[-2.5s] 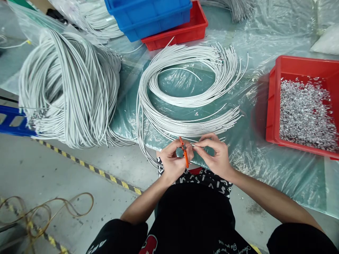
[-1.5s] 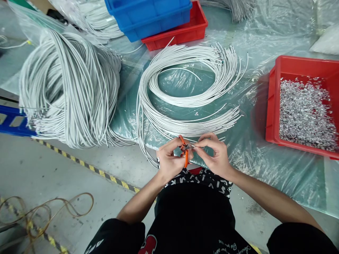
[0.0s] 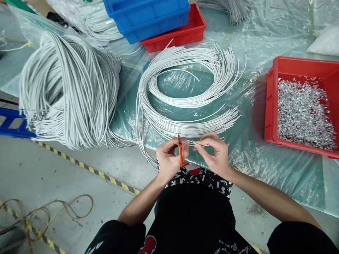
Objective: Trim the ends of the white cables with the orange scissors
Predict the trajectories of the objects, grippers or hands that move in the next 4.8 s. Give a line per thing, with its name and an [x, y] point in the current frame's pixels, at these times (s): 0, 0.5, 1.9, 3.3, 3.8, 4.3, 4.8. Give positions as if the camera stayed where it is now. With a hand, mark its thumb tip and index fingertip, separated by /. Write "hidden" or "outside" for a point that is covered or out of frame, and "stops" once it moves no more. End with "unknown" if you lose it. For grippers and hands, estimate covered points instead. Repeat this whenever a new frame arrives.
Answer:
orange scissors: [180, 150] [186, 121] [187, 124] [189, 147] [169, 172] [155, 173] [168, 154]
white cable: [192, 143] [189, 141] [186, 153] [202, 142] [196, 146] hidden hidden
white cable: hidden hidden hidden hidden hidden [213, 135] [197, 130]
left hand: [189, 145]/[187, 148] [190, 124]/[187, 127] [187, 125]/[183, 128] [193, 147]/[195, 145] [164, 169]/[165, 176] [157, 173]/[162, 170] [174, 153]/[176, 152]
right hand: [196, 145]/[194, 148] [195, 145]/[194, 150] [191, 153]/[190, 157] [207, 129]/[205, 136] [210, 145]/[208, 145] [213, 137]/[215, 137] [202, 126]/[200, 127]

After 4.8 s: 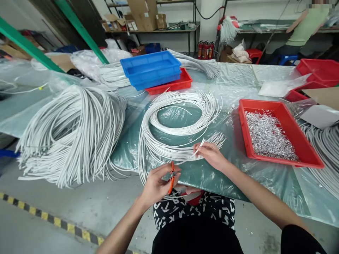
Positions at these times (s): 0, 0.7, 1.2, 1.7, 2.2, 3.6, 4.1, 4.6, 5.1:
orange scissors: [172, 176] [186, 160] [181, 154] [184, 171] [184, 173] [182, 189] [181, 198] [176, 195] [174, 185]
white cable: [195, 153] [197, 156] [194, 162] [192, 163] [192, 162] [189, 173] [185, 178] [185, 174] [186, 180]
left hand: [177, 175]/[180, 174] [191, 157]/[187, 160] [188, 153]/[183, 155] [188, 170]/[180, 175] [190, 171]/[181, 178] [189, 185]/[187, 191] [188, 193]/[185, 203] [186, 191]/[185, 189] [185, 177]/[184, 185]
right hand: [198, 149]/[196, 150] [200, 152]/[195, 155] [201, 154]/[198, 164] [198, 157]/[194, 166] [196, 159]/[192, 169] [192, 170]/[189, 174] [189, 175]/[186, 179] [189, 173]/[188, 176] [189, 177]/[187, 181]

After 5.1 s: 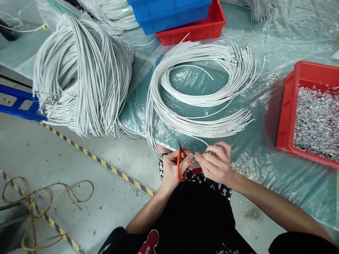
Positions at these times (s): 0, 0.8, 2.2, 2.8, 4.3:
orange scissors: [180, 159] [185, 157] [200, 110] [203, 145] [181, 170]
white cable: [194, 157] [196, 151] [209, 144] [219, 136] hidden
left hand: [194, 155]/[192, 163] [199, 155]/[196, 154] [208, 109]/[203, 113] [209, 145]/[208, 144] [182, 170]/[187, 170]
right hand: [199, 156]/[195, 159] [202, 151]/[200, 157] [210, 144]/[208, 149] [230, 123]/[221, 132] [233, 134]/[221, 137]

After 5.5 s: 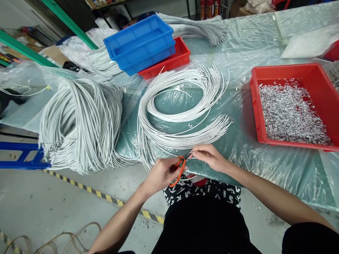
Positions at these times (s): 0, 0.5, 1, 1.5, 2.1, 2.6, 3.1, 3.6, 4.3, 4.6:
orange scissors: [181, 167] [182, 167] [181, 168] [181, 168] [180, 171] [181, 173] [182, 177] [181, 173] [179, 161] [179, 161]
left hand: [185, 166]/[176, 173] [187, 167]/[179, 172] [186, 166]/[178, 173] [186, 166]/[177, 172] [185, 169]/[180, 176] [187, 172]/[186, 177] [190, 173]/[188, 181] [187, 171]/[185, 176] [190, 157]/[190, 157] [188, 156]/[189, 157]

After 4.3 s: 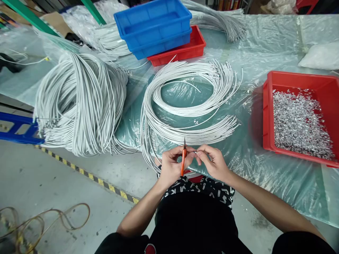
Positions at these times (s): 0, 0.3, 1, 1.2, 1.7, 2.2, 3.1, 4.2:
orange scissors: [183, 157] [183, 156] [188, 154] [189, 153] [189, 152] [191, 150] [189, 149] [187, 149]
white cable: [194, 152] [194, 151] [197, 149] [197, 148] [197, 148] [198, 148] [200, 151] [202, 148]
right hand: [198, 151]/[199, 162] [197, 152]/[197, 152] [200, 148]/[199, 151] [200, 148]/[200, 151] [200, 148]/[200, 151] [200, 147]/[200, 150] [200, 147]/[198, 152] [206, 138]/[205, 144]

